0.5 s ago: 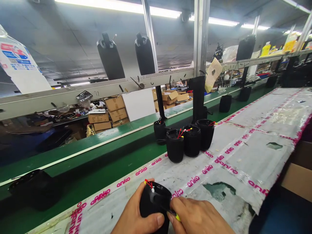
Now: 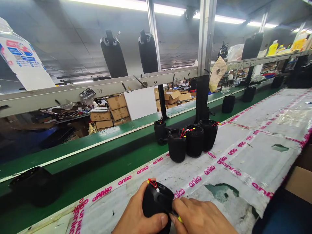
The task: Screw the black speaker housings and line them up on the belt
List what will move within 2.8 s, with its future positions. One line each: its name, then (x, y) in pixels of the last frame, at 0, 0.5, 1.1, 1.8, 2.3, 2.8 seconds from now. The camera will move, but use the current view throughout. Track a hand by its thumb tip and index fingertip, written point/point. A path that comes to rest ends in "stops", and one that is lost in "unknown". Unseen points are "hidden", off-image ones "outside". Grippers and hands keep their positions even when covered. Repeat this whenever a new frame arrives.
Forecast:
left hand: (167, 218)/(161, 184) (166, 217)/(158, 182) (166, 218)/(158, 182) (165, 224)/(157, 181) (166, 227)/(157, 181) (166, 224)/(156, 182)
right hand: (181, 213)/(178, 217) (184, 216)/(177, 217) (180, 211)/(177, 216) (182, 215)/(178, 218) (185, 218)/(180, 221) unknown

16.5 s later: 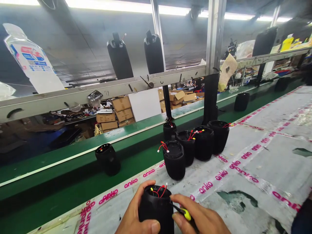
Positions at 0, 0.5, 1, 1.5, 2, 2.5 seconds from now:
black speaker housing with red wires: (156, 209) (159, 213) (159, 214) (161, 214) (164, 218) (154, 213)
yellow and black screwdriver: hidden hidden (183, 229) (185, 230) outside hidden
left hand: (158, 226)/(157, 184) outside/(156, 185) outside/(157, 185) outside/(158, 186) outside/(158, 188) (153, 230)/(156, 184)

